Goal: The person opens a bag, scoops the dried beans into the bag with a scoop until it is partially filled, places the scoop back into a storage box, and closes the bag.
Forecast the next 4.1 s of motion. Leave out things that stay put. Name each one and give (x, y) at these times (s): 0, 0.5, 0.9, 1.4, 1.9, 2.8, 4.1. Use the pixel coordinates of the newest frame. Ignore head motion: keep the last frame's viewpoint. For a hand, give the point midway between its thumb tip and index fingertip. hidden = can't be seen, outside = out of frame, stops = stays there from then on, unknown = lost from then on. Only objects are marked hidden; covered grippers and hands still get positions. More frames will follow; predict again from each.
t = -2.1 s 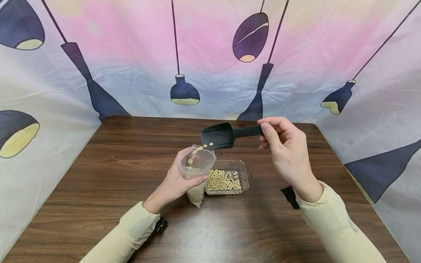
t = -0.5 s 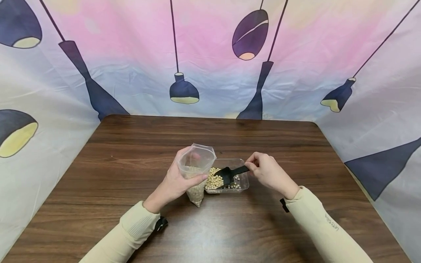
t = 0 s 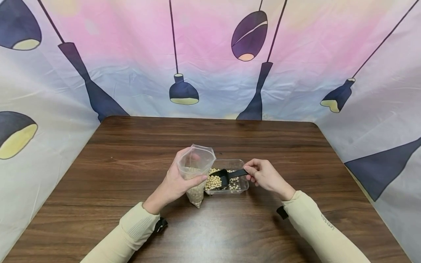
black plastic scoop: (225, 178) (231, 170) (241, 159) (242, 140) (227, 136) (226, 135) (240, 169)
right hand: (240, 169) (247, 166) (256, 157) (260, 139) (252, 128) (252, 126) (244, 158)

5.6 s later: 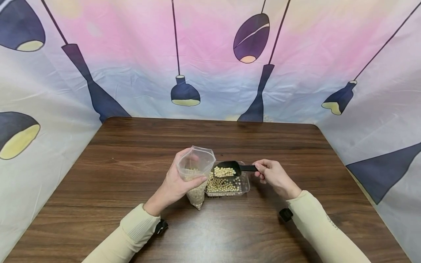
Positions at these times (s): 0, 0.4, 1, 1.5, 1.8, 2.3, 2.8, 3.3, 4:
black plastic scoop: (234, 169) (241, 157) (232, 140) (226, 138) (227, 136) (228, 137) (241, 144) (232, 172) (223, 174)
left hand: (193, 164) (194, 164) (194, 164) (194, 164) (194, 164) (194, 164) (194, 164) (193, 165) (180, 151)
right hand: (249, 166) (257, 154) (256, 134) (253, 130) (255, 128) (257, 129) (261, 136) (250, 166) (214, 162)

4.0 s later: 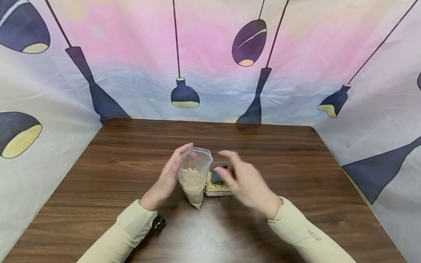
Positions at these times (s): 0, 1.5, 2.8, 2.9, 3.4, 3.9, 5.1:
left hand: (181, 151) (165, 157) (167, 161) (168, 161) (169, 162) (174, 162) (182, 163)
right hand: (213, 161) (192, 163) (205, 157) (205, 160) (209, 164) (200, 168) (192, 168)

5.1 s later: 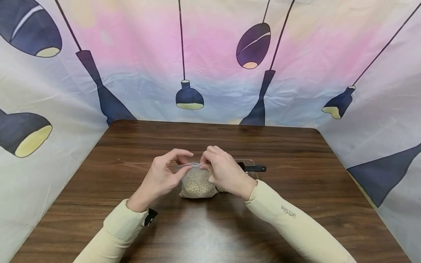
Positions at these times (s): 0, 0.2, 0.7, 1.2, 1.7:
right hand: (197, 168) (195, 168) (195, 169) (207, 168) unknown

